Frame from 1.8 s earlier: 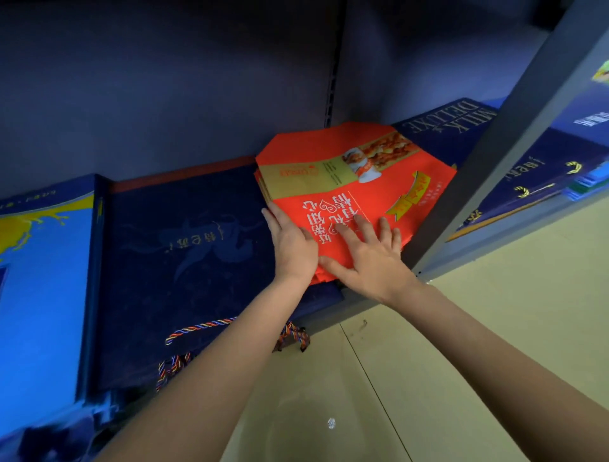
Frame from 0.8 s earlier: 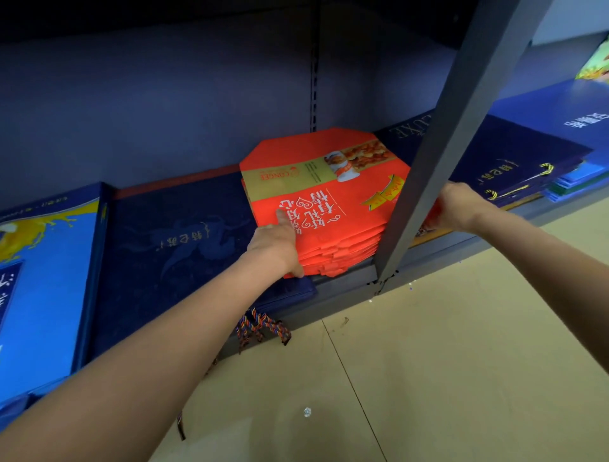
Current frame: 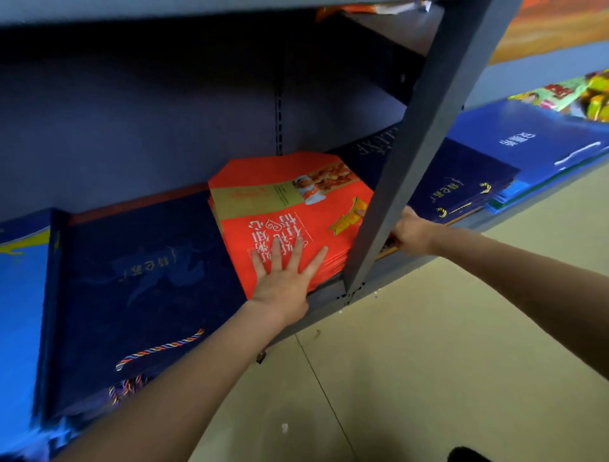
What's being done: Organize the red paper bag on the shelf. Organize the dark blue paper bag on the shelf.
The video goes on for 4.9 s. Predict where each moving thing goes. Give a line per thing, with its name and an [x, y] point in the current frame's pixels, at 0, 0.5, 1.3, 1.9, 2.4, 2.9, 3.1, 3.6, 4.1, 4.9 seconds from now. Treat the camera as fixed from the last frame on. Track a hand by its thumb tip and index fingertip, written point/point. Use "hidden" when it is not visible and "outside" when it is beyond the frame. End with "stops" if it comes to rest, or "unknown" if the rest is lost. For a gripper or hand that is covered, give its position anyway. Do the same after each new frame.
stack of red gift bags: [290, 211] [319, 205] stops
stack of dark blue Milk Deluxe paper bags: [440, 170] [408, 173] [374, 180] [379, 182] [372, 183] [369, 184] [378, 182] [374, 180] stops
left hand: [296, 291]/[325, 238] [401, 278]/[423, 251] [390, 246]/[394, 207] [398, 240]/[401, 200] [421, 236]/[447, 185] [416, 235]/[445, 186] [421, 240]/[430, 183] [376, 238]/[404, 200] [376, 245]/[423, 204] [376, 247]/[411, 205]
right hand: [394, 242]/[384, 232] [448, 227]/[433, 179] [446, 182]/[445, 156] [485, 164]/[470, 156] [479, 212]/[465, 172] [472, 216]/[467, 175] [489, 206]/[473, 163] [462, 224]/[447, 183] [456, 221]/[445, 180] [462, 213]/[447, 178]

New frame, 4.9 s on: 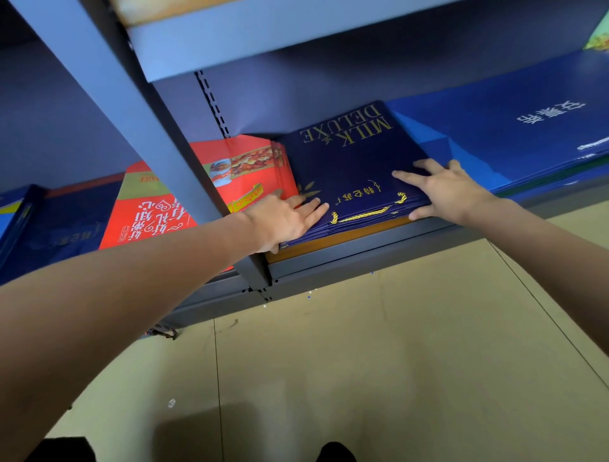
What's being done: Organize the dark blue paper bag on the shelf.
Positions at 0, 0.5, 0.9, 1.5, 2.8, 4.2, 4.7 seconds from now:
left hand: [275, 244]/[325, 199] [291, 247]/[318, 192] [299, 252]/[319, 193] [358, 230]/[367, 176] [363, 231]/[372, 172] [305, 301]/[296, 248] [317, 296]/[289, 248]
right hand: [407, 212]/[395, 167] [417, 212]/[396, 178] [427, 207]/[404, 165] [433, 201]/[423, 180] [431, 206]/[427, 180] [352, 211]/[343, 189] [321, 224]/[319, 195]

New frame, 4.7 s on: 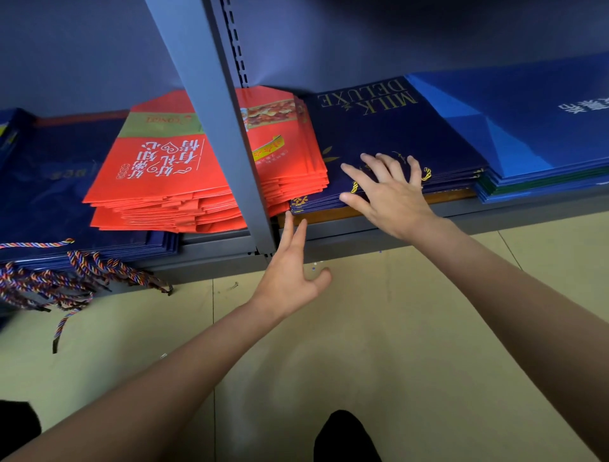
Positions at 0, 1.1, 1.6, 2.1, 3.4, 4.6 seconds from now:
left hand: [332, 265]/[306, 213] [324, 247]/[293, 201] [340, 243]/[343, 188] [155, 244]/[179, 214] [169, 238]/[126, 173] [132, 239]/[123, 204]
right hand: [344, 192]/[345, 161] [310, 203]/[327, 168] [427, 198]/[427, 166] [343, 155]/[341, 104] [286, 216]/[305, 150] [279, 214]/[293, 149]

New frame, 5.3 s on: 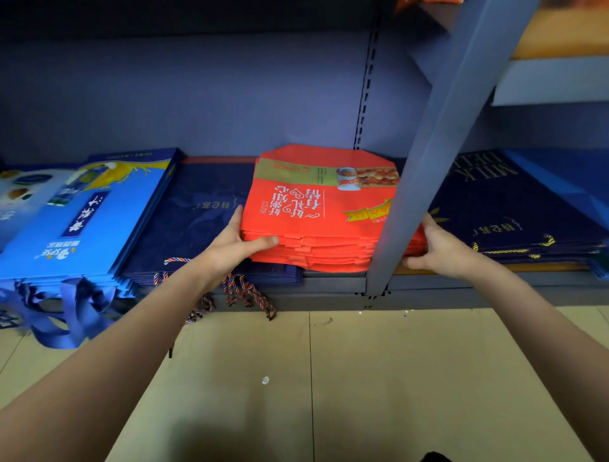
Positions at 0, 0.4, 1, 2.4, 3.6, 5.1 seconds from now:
stack of red gift bags: [328, 200] [333, 202] [328, 201] [331, 203] [328, 204] [301, 194]
left hand: [284, 244]/[252, 208] [284, 251]/[256, 204] [268, 263]/[233, 204] [266, 237]/[242, 234] [272, 260]/[244, 208] [228, 273]/[219, 223]
right hand: [398, 263]/[406, 203] [395, 267]/[411, 204] [415, 265]/[431, 207] [400, 268]/[417, 212] [392, 261]/[406, 205] [257, 255]/[237, 233]

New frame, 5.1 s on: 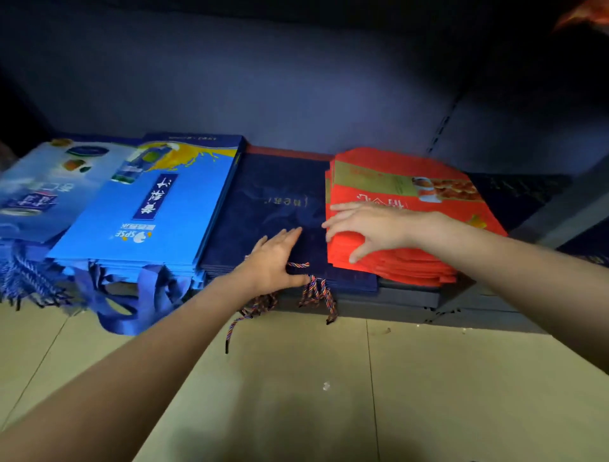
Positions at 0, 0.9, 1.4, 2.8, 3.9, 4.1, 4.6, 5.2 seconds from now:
left hand: [311, 276]/[300, 222] [344, 261]/[333, 226] [344, 258]/[330, 226] [334, 200]/[325, 205] [346, 250]/[330, 222] [339, 269]/[322, 219] [339, 264]/[331, 217] [356, 267]/[344, 204]
right hand: [346, 261]/[321, 235] [352, 262]/[324, 225] [354, 269]/[326, 228] [373, 193]/[370, 177] [324, 184]/[322, 185] [337, 190]/[327, 174] [369, 273]/[360, 213] [406, 284]/[397, 210]

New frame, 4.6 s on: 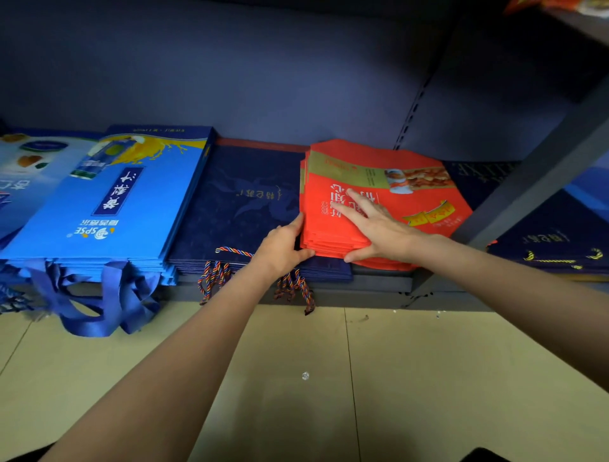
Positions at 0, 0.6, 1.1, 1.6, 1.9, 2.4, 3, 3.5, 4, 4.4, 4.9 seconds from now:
left hand: [313, 252]/[304, 206] [329, 255]/[316, 193] [299, 251]/[306, 176] [211, 263]/[234, 231] [208, 265]/[232, 231] [212, 284]/[237, 238] [276, 264]/[285, 240] [248, 274]/[267, 228] [246, 277]/[265, 223] [247, 269]/[266, 221] [234, 274]/[259, 220]
right hand: [343, 260]/[332, 201] [380, 269]/[368, 197] [364, 262]/[364, 190] [288, 299]/[272, 261] [284, 285]/[271, 265] [292, 300]/[323, 289] [329, 306]/[328, 306] [300, 280]/[311, 268] [343, 290]/[336, 215] [340, 277]/[320, 211] [340, 288]/[321, 218]

